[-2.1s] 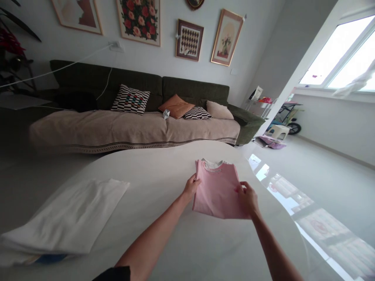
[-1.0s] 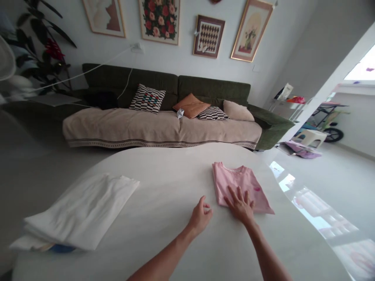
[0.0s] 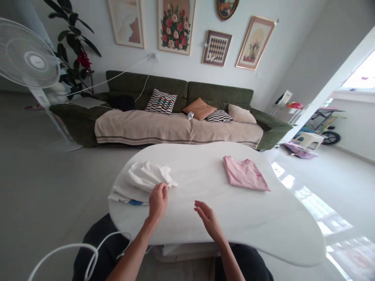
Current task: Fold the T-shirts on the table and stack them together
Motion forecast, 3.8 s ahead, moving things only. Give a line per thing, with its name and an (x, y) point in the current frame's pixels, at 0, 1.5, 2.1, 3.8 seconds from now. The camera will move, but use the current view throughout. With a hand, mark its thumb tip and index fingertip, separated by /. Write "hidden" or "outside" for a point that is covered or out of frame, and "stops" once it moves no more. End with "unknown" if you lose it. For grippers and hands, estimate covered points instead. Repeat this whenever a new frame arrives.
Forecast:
white T-shirt with pink rainbow print: (149, 176) (188, 212) (217, 175) (209, 140)
left hand: (167, 190)/(169, 191) (169, 202)/(174, 199) (177, 147)/(176, 148) (159, 97)/(157, 92)
right hand: (199, 208)/(196, 202) (216, 218)/(210, 215) (287, 149)/(274, 144) unknown

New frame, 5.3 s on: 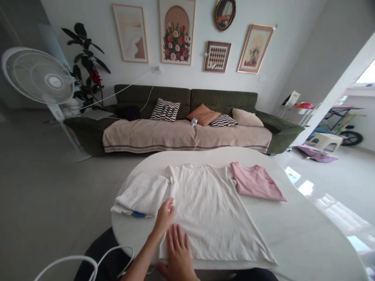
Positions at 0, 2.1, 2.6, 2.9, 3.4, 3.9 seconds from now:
white T-shirt with pink rainbow print: (208, 212) (206, 209) (216, 212) (217, 211) (218, 209) (215, 206)
left hand: (171, 205)/(173, 199) (168, 164)/(167, 166) (191, 162)/(189, 163) (181, 162)/(182, 160) (200, 189)/(197, 179) (209, 267)/(205, 250)
right hand: (160, 266)/(166, 229) (183, 242)/(182, 240) unknown

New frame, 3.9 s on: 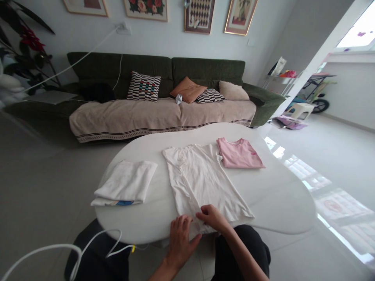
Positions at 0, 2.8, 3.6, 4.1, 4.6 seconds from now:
white T-shirt with pink rainbow print: (202, 184) (193, 186) (195, 187) (193, 184) (191, 182)
left hand: (198, 237)/(194, 224) (168, 230)/(170, 217) (180, 188)/(179, 176) (181, 183)/(178, 172) (180, 184)/(178, 172)
right hand: (196, 214)/(201, 220) (179, 202)/(180, 198) (221, 185)/(222, 188) unknown

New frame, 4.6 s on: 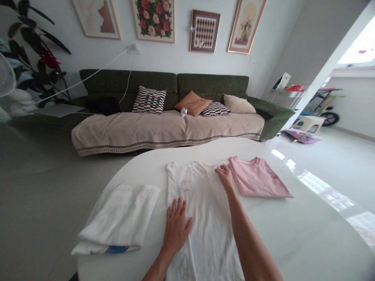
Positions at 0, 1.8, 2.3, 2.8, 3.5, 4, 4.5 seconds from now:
white T-shirt with pink rainbow print: (203, 215) (195, 225) (192, 220) (194, 222) (195, 219) (194, 221) (191, 210)
left hand: (190, 219)/(186, 202) (184, 174)/(180, 172) (182, 165)/(181, 163) (191, 173)/(190, 166) unknown
right hand: (218, 170)/(218, 169) outside unknown

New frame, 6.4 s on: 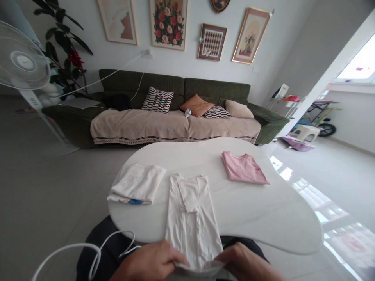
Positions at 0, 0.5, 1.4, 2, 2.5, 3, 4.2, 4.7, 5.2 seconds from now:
white T-shirt with pink rainbow print: (191, 221) (191, 203) (187, 200) (191, 200) (196, 211) (208, 202) (205, 188) (206, 187) (206, 192)
left hand: (177, 257)/(189, 266) (182, 183)/(183, 183) (174, 175)/(175, 172) (177, 195)/(174, 193) (184, 206)/(186, 195) (216, 197)/(213, 185) (191, 171)/(188, 170) (189, 199)/(188, 200) (188, 206)/(185, 204)
right hand: (228, 255)/(224, 264) (203, 184)/(198, 183) (195, 181)/(196, 174) (180, 199)/(187, 187) (182, 202)/(183, 193) unknown

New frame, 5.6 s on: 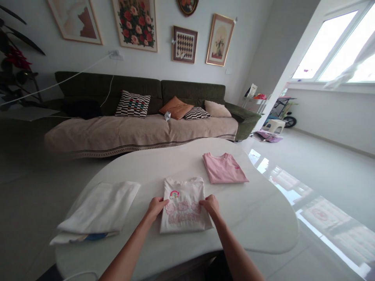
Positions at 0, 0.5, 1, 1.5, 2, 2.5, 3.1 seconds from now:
white T-shirt with pink rainbow print: (185, 205) (199, 190) (225, 166) stops
white T-shirt: (101, 208) (101, 208) (101, 208) (101, 208) (101, 208) (103, 205) (147, 200)
left hand: (171, 200)/(169, 204) (187, 178)/(192, 175) (214, 169)/(212, 168) (214, 176)/(213, 174) (179, 189)/(180, 187) (123, 208)/(124, 209) (168, 229)/(171, 224)
right hand: (202, 202)/(204, 201) (213, 185)/(210, 184) (238, 169)/(238, 166) (240, 172)/(240, 171) (224, 182)/(225, 178) (181, 234)/(178, 231) (176, 221)/(172, 218)

